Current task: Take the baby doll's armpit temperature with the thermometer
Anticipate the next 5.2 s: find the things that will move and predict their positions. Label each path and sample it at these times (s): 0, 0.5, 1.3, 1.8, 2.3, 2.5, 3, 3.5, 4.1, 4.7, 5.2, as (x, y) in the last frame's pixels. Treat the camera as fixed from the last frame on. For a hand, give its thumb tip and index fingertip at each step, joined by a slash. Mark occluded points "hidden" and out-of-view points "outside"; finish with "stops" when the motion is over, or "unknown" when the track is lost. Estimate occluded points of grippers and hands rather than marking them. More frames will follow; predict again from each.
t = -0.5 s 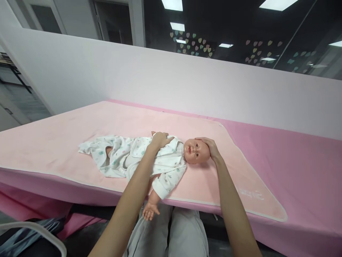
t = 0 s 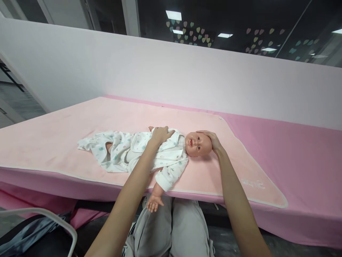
left hand: (174, 131)/(167, 132) (173, 131)/(165, 133) (173, 131)/(165, 132) (173, 131)/(166, 132) (173, 131)/(165, 132) (173, 131)/(165, 132) (176, 142)/(181, 131) (170, 132)/(169, 126) (170, 128)/(170, 125) (170, 129)/(168, 126) (174, 130)/(176, 129)
right hand: (203, 133)/(199, 131) (203, 132)/(200, 130) (204, 131)/(201, 130) (204, 131)/(203, 126) (204, 131)/(201, 130) (204, 132)/(201, 130) (215, 132)/(214, 129) (172, 132)/(174, 133) (176, 130)/(175, 130) (177, 130)/(174, 129) (207, 113)/(207, 108)

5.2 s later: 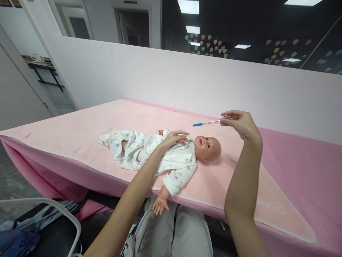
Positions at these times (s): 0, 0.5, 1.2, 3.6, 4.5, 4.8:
glass thermometer with blue end: (207, 123) (180, 136) (185, 123) (205, 169) stops
left hand: (186, 135)/(188, 134) (169, 122)/(172, 124) (169, 122)/(170, 122) (185, 151)/(188, 145) (186, 144)/(188, 142) (186, 145)/(187, 142)
right hand: (221, 120)/(221, 116) (188, 127)/(188, 122) (198, 123)/(197, 119) unknown

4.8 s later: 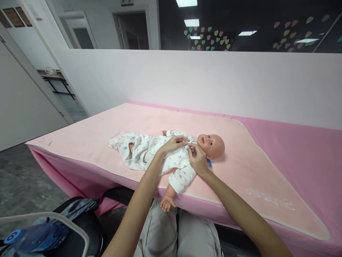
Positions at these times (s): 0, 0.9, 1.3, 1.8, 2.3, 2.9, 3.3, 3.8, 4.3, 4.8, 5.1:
left hand: (188, 145)/(190, 142) (174, 152)/(175, 148) (174, 153)/(176, 150) (174, 152)/(176, 150) (174, 152)/(175, 151) (173, 151)/(175, 151) (169, 151)/(172, 147) (164, 157)/(164, 152) (162, 156)/(165, 153) stops
right hand: (190, 149)/(188, 147) (176, 150)/(172, 147) (178, 150)/(176, 148) (178, 150)/(176, 150) (179, 148)/(175, 144) (176, 153)/(171, 147) (176, 151)/(171, 147) (171, 153)/(166, 149) (166, 153)/(167, 154) stops

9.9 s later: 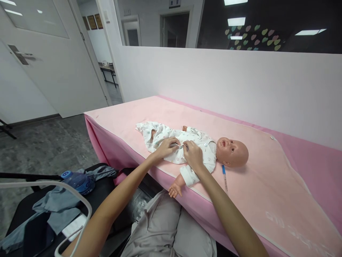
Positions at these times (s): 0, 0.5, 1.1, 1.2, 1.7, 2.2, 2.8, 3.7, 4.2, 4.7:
glass thermometer with blue end: (225, 178) (225, 178) (225, 178) (225, 178) (236, 180) (226, 188) (233, 190) (231, 177) (218, 178) hidden
left hand: (178, 146)/(181, 146) (177, 142)/(181, 144) (186, 133)/(187, 135) (192, 125)/(193, 128) (195, 131)/(197, 134) (196, 132)/(197, 133) (196, 132)/(198, 134) (196, 132)/(198, 134) (206, 138)/(208, 137) (202, 144)/(209, 143)
right hand: (186, 145)/(183, 145) (185, 144)/(183, 144) (205, 166)/(207, 159) (212, 174)/(213, 170) (240, 178)/(243, 175) (232, 176)/(233, 188) (244, 175)/(246, 163) (227, 175)/(227, 173) (225, 176)/(215, 165) (205, 142)/(199, 135)

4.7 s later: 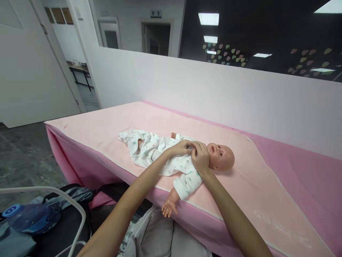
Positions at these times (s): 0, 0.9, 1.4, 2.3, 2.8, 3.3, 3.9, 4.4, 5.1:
left hand: (193, 152)/(199, 149) (194, 149)/(195, 151) (195, 150)/(197, 149) (195, 148)/(194, 145) (195, 148)/(193, 145) (185, 151)/(187, 152) (185, 147)/(186, 148) (185, 153)/(188, 150) (185, 152)/(187, 150)
right hand: (195, 149)/(189, 143) (197, 154)/(190, 145) (197, 153)/(191, 146) (197, 151)/(192, 145) (197, 152)/(192, 145) (199, 153)/(193, 148) (194, 153)/(189, 148) (193, 153)/(189, 152) (192, 157)/(188, 157)

